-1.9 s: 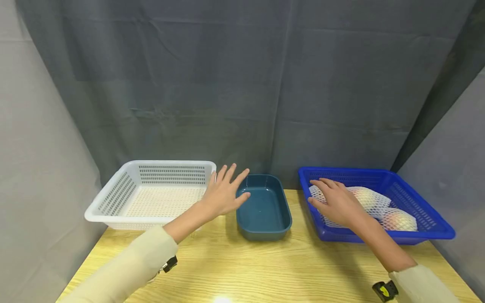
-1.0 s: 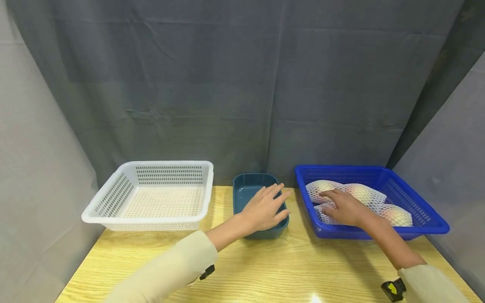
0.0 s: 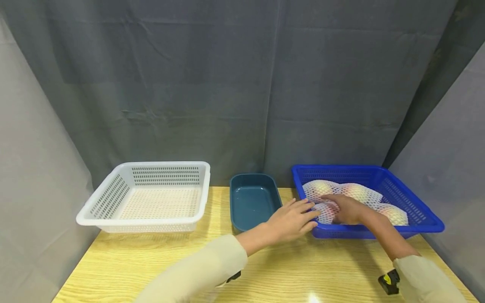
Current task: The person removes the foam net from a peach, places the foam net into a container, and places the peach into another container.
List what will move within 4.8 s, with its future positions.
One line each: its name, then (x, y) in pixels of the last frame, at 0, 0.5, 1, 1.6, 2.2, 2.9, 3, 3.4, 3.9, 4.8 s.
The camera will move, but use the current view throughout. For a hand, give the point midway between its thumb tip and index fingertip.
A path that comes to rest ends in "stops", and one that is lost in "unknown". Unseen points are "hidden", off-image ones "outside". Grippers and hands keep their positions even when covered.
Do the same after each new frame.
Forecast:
pink-yellow peach: (331, 210) (331, 212) (330, 211) (331, 210) (333, 207) (334, 201) (334, 201) (333, 197) (329, 193) (312, 189)
white foam net: (327, 211) (327, 212) (327, 211) (328, 209) (329, 207) (330, 202) (330, 201) (329, 198) (324, 194) (307, 189)
left hand: (323, 216) (329, 220) (329, 222) (329, 222) (329, 222) (329, 222) (330, 222) (328, 222) (310, 219) (278, 213)
right hand: (330, 208) (332, 211) (332, 210) (333, 210) (334, 207) (334, 201) (334, 200) (333, 197) (328, 193) (313, 189)

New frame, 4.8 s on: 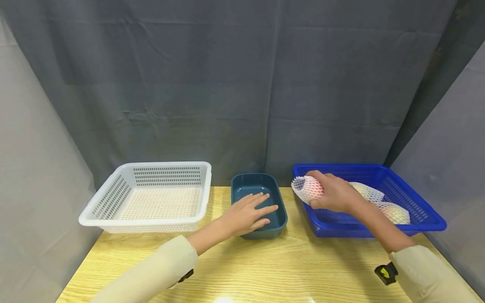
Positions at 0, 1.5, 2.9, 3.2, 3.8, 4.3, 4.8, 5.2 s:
pink-yellow peach: (313, 189) (280, 224) (267, 254) (266, 258) (265, 259) (267, 259) (270, 257) (271, 257)
white foam net: (308, 189) (274, 224) (263, 255) (261, 259) (260, 260) (263, 260) (266, 258) (267, 258)
left hand: (279, 213) (257, 234) (244, 244) stops
right hand: (314, 188) (281, 222) (272, 251) (271, 253) (268, 255) (270, 257) (276, 254) (280, 253)

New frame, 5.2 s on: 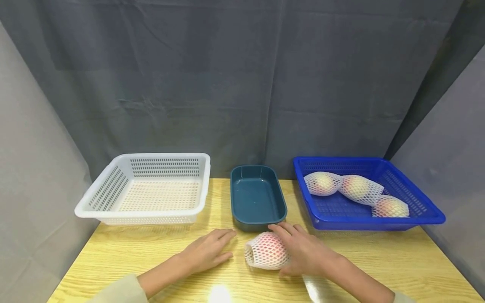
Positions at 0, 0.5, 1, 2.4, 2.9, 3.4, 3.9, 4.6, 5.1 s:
pink-yellow peach: (271, 250) (270, 250) (268, 251) (271, 217) (267, 215) (264, 215) (260, 214) (249, 209) (237, 205)
white foam net: (267, 251) (267, 251) (264, 251) (266, 218) (261, 218) (259, 218) (256, 217) (258, 208) (256, 199)
left hand: (242, 240) (248, 242) (253, 242) (254, 215) (256, 215) (258, 216) (263, 217) (256, 209) (246, 206)
right hand: (280, 246) (275, 247) (274, 247) (276, 215) (271, 213) (269, 212) (268, 212) (273, 202) (271, 192)

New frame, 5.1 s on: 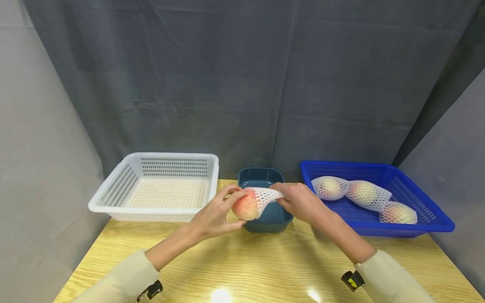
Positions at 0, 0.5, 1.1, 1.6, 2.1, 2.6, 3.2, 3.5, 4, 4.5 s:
pink-yellow peach: (246, 205) (238, 204) (228, 201) (221, 199) (217, 196) (208, 191) (196, 184) (191, 184) stops
white foam net: (266, 199) (263, 189) (259, 195) (259, 208) (258, 212) (266, 212) stops
left hand: (254, 206) (244, 206) (234, 203) (228, 200) (225, 197) (217, 193) (206, 187) (200, 185) stops
right hand: (279, 194) (279, 187) (276, 194) (274, 207) (268, 209) (266, 204) (251, 197) (242, 198) (230, 202) (220, 204)

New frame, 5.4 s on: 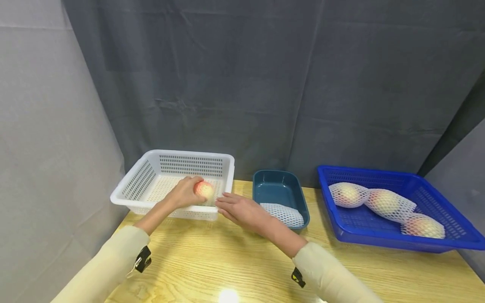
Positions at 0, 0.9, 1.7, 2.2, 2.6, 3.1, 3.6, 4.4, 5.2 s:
pink-yellow peach: (203, 191) (208, 195) (210, 200) stops
left hand: (213, 189) (220, 195) (219, 198) (217, 198) (216, 193) (217, 183) (227, 176) (257, 180) (281, 188)
right hand: (225, 206) (221, 206) (220, 206) (220, 207) (221, 207) (225, 202) (240, 194) (270, 189) (300, 188)

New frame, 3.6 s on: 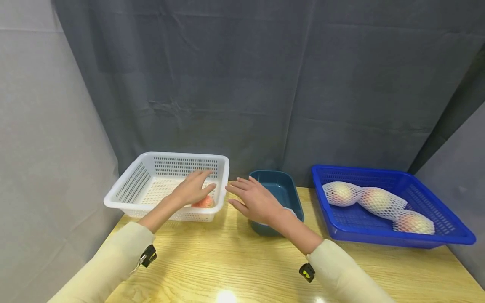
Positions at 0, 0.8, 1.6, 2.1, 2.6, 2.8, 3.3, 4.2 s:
left hand: (222, 177) (252, 180) (275, 188) (293, 196) (305, 203) (311, 204) (328, 208) (352, 219)
right hand: (235, 194) (265, 189) (294, 187) (309, 188) (322, 191) (327, 192) (337, 194) (354, 197)

